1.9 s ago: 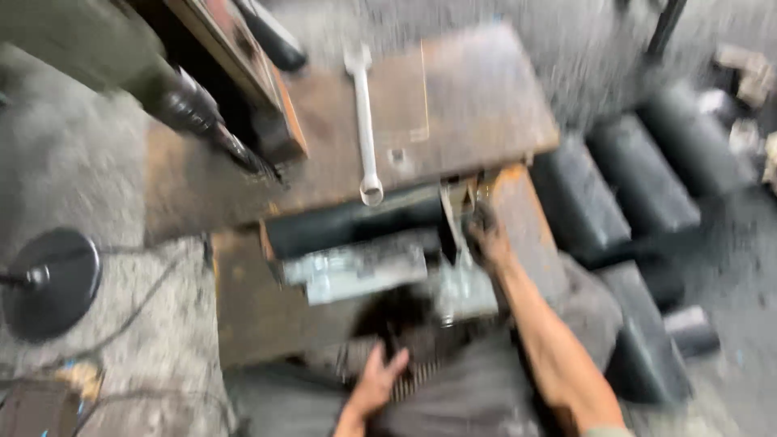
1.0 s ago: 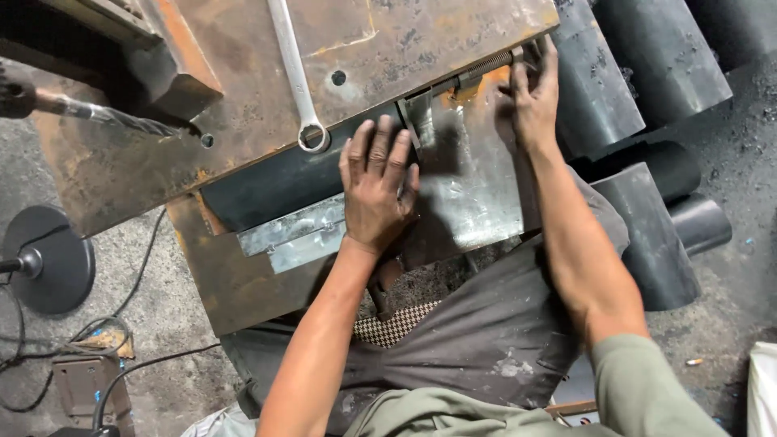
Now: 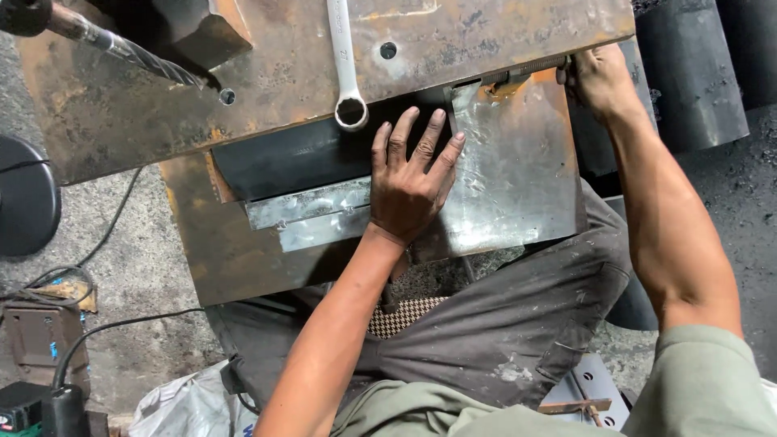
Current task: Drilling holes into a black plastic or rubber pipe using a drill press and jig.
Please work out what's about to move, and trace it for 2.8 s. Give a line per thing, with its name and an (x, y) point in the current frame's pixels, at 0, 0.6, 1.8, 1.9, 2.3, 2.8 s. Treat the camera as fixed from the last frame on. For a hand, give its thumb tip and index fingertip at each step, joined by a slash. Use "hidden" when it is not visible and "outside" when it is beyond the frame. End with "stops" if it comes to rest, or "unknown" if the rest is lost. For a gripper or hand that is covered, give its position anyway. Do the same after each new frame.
silver combination wrench: (341, 39) (341, 39) (387, 33) (489, 53) (730, 204) (612, 162)
left hand: (452, 159)/(461, 132) (446, 161)/(456, 132) (451, 167)/(458, 139) (454, 169)/(462, 140) (456, 161)/(459, 128) (483, 115)/(472, 60)
right hand: (575, 39)/(563, 60) (566, 41)/(556, 62) (415, 94)/(420, 87) (545, 94)/(539, 66) (688, 282)/(703, 249) (623, 197)/(625, 200)

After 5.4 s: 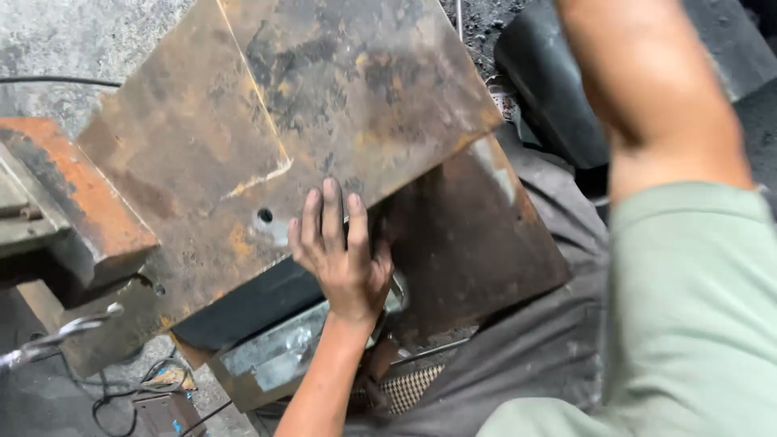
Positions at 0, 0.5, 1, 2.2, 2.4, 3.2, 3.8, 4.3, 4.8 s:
silver combination wrench: hidden (520, 138) (576, 197) (547, 168) (540, 169) (507, 141) (570, 224) (581, 143) (542, 288)
short threaded clamp bolt: hidden hidden (417, 166) (429, 120) (426, 120) (412, 113) (421, 157) (414, 162) (431, 159)
left hand: (373, 221)/(353, 194) (360, 206)/(335, 188) (343, 218)/(340, 184) (345, 225)/(335, 189) (346, 220)/(332, 192) (350, 217)/(333, 189) (348, 215)/(339, 183) (341, 213)/(337, 190) (355, 217)/(340, 195)

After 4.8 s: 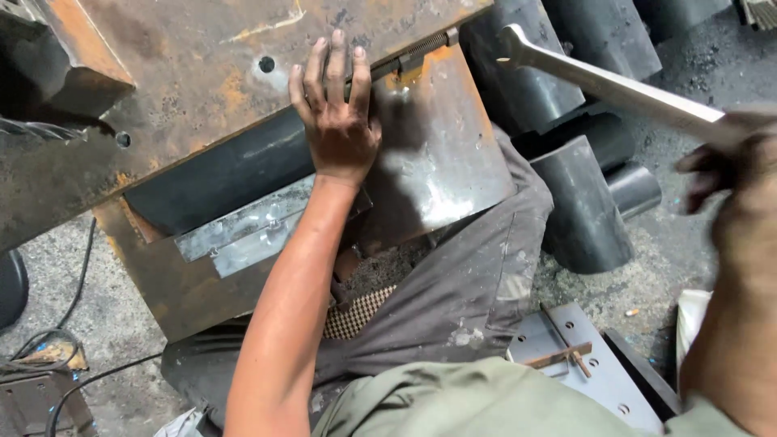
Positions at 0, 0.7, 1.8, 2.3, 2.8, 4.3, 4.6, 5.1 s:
silver combination wrench: (512, 171) (470, 306) (392, 353) (462, 324) (460, 211) (432, 318) (433, 312) (449, 263)
long threaded clamp bolt: (340, 280) (340, 280) (311, 295) (381, 279) (389, 180) (337, 268) (341, 268) (359, 237)
left hand: (360, 91)/(359, 48) (340, 321)/(372, 310) (342, 283)/(382, 271) (382, 292)/(418, 292) (340, 286)/(371, 280) (351, 288)/(374, 286) (353, 289)/(367, 285) (346, 288)/(369, 282)

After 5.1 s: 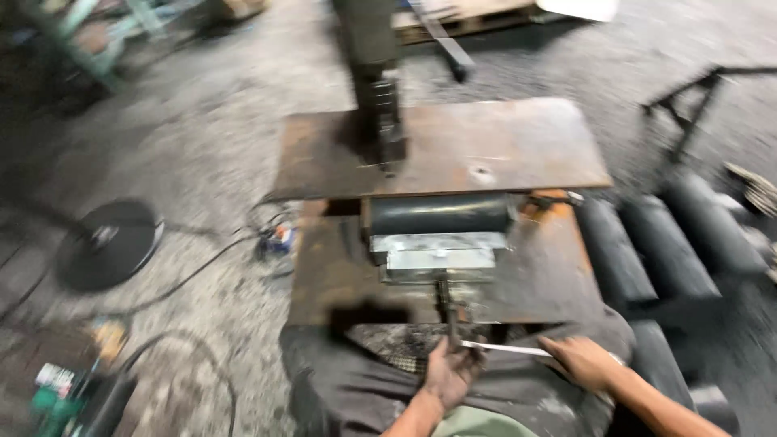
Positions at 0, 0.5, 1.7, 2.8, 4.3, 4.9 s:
silver combination wrench: (528, 351) (527, 350) (528, 353) (521, 371) (505, 350) (524, 363)
right hand: (546, 361)/(543, 341) (557, 357)/(545, 335) (566, 370)/(570, 353) (559, 398)/(554, 369) (522, 369)/(522, 351) (565, 381)/(560, 359)

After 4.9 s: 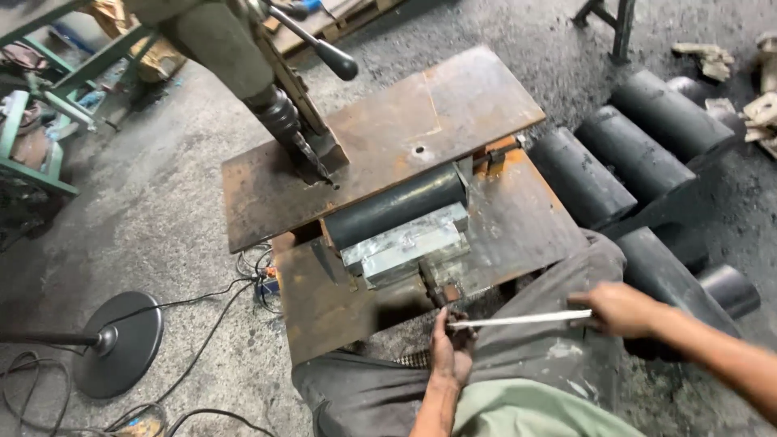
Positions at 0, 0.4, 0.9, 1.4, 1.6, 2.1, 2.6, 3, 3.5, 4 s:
silver combination wrench: (532, 319) (542, 315) (485, 319) (498, 303) (515, 297) (515, 286) (482, 299) (490, 299) (533, 354) (521, 312)
long threaded clamp bolt: (436, 291) (439, 289) (445, 285) (444, 288) (436, 287) (423, 259) (413, 264) (419, 266) (461, 319) (444, 303)
left hand: (444, 311)/(454, 316) (441, 311)/(460, 314) (434, 307)/(455, 302) (433, 311)/(451, 307) (431, 313)/(447, 306) (425, 287)/(453, 279) (427, 297)/(457, 286) (428, 298)/(454, 289) (436, 339)/(456, 334) (436, 327)/(457, 321)
right hand: (575, 323)/(565, 303) (588, 324)/(582, 307) (517, 333)/(519, 325) (539, 290)/(527, 280) (563, 298)/(556, 279) (567, 298)/(564, 280) (527, 314)/(501, 288) (529, 309)/(520, 288) (596, 317)/(580, 302) (560, 309)/(558, 293)

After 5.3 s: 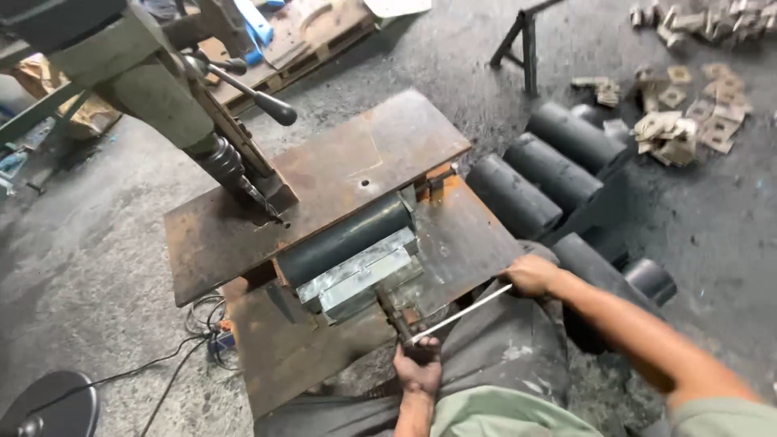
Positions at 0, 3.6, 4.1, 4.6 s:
silver combination wrench: (464, 312) hidden hidden (541, 346)
long threaded clamp bolt: (396, 316) hidden hidden (452, 346)

